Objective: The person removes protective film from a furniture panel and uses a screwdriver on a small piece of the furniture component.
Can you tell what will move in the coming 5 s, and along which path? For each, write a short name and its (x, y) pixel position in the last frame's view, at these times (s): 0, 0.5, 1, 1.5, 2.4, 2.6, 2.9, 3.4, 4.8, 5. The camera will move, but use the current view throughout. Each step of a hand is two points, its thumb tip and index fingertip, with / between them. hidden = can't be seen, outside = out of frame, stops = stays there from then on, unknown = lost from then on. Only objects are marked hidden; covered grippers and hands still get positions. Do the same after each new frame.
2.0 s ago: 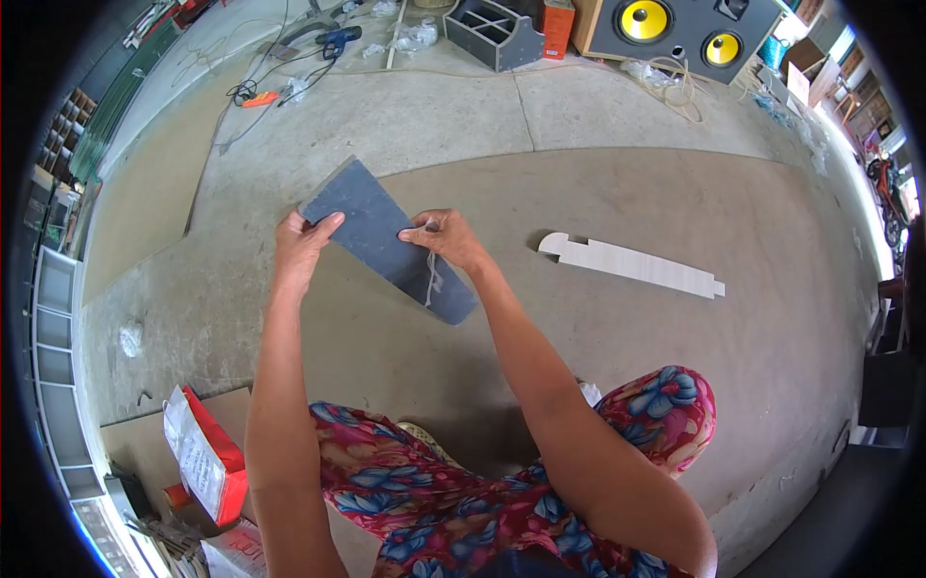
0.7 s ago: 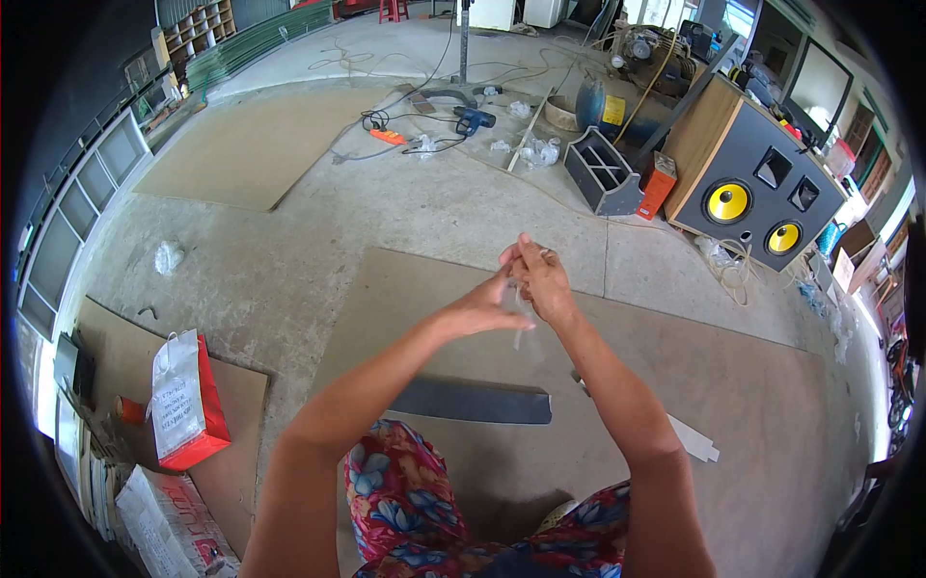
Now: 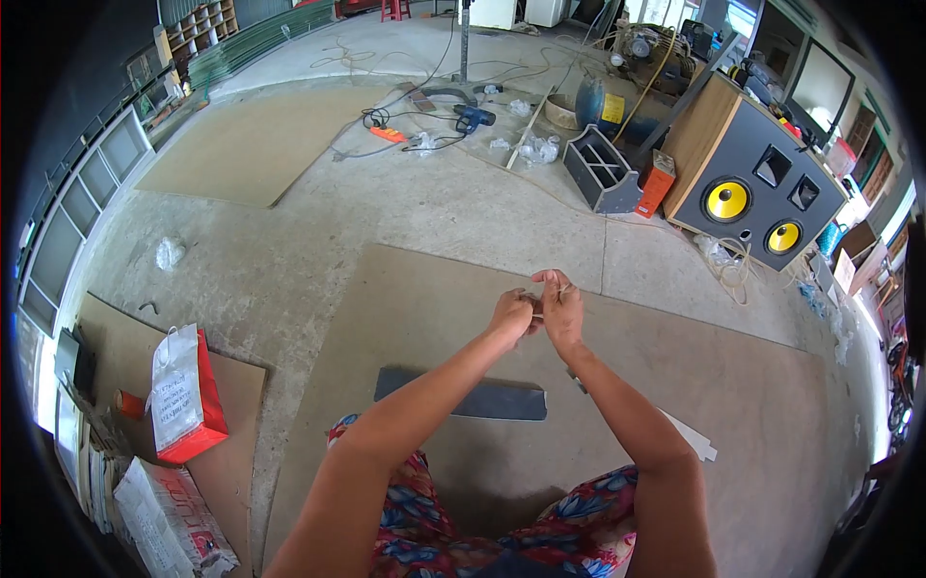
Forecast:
clear protective film: (537, 306) (532, 322) (524, 300) (534, 291) (518, 300) (520, 303) (532, 300) (524, 298) (529, 287) (545, 286)
left hand: (531, 296)/(539, 298) (532, 288)/(547, 290) (530, 276)/(537, 276) (530, 272)/(544, 274) (523, 271)/(526, 273) (525, 276)/(527, 277) (537, 280)/(543, 277) (532, 273)/(535, 281) (529, 273)/(531, 283) (545, 281)/(544, 288)
right hand: (549, 273)/(539, 282) (536, 297)/(537, 288) (532, 301)/(528, 272) (543, 280)/(539, 273) (527, 297)/(525, 272) (530, 293)/(530, 271) (548, 273)/(550, 271) (535, 284)/(540, 265) (534, 282)/(532, 262) (547, 274)/(547, 263)

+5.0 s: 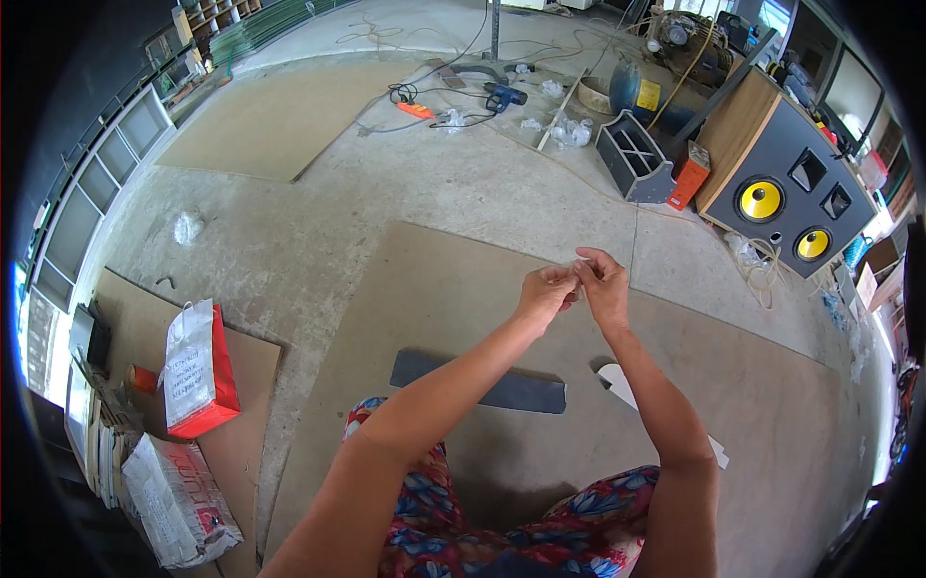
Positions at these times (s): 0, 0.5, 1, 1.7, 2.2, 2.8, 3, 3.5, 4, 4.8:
clear protective film: (576, 277) (557, 267) (565, 275) (611, 130) hidden hidden hidden hidden hidden hidden
white notched wooden panel: (624, 389) (624, 389) (624, 389) (624, 389) (624, 389) (624, 389) (624, 389) (624, 389) (728, 388) (695, 372)
small flat metal blade: hidden hidden hidden hidden hidden (628, 538) (628, 538) (626, 530) (644, 457) (644, 457)
left hand: (577, 273)/(575, 280) (554, 260)/(552, 266) (538, 237)/(536, 242) (495, 218)/(501, 216) (504, 230)/(506, 231) (514, 273)/(508, 274) (520, 278)/(514, 279) (527, 314)/(525, 314) (537, 364)/(534, 353) (618, 342)/(623, 297)
right hand: (579, 266)/(579, 253) (559, 271)/(561, 255) (567, 277)/(567, 271) (632, 166)/(636, 126) (610, 322)/(605, 319) (635, 542)/(641, 544) (628, 553)/(626, 567) (627, 531)/(625, 539) (635, 419)/(653, 397) (652, 385)/(649, 347)

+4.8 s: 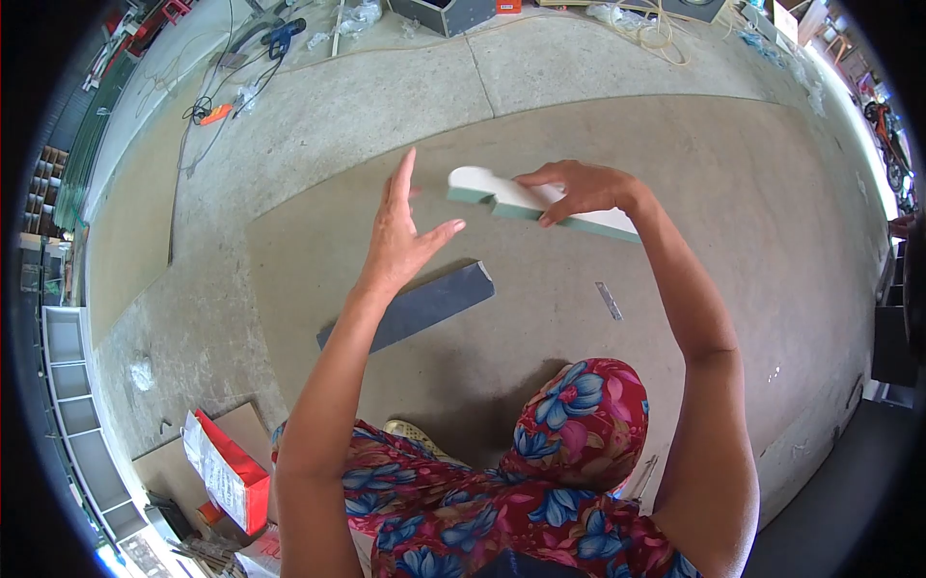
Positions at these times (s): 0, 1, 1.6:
white notched wooden panel: (557, 205) (530, 223) (526, 222)
left hand: (453, 211)/(421, 158) (398, 206)/(391, 220) (406, 223)/(398, 216)
right hand: (545, 230)/(521, 181) (613, 298)/(623, 289) (608, 308)/(615, 302)

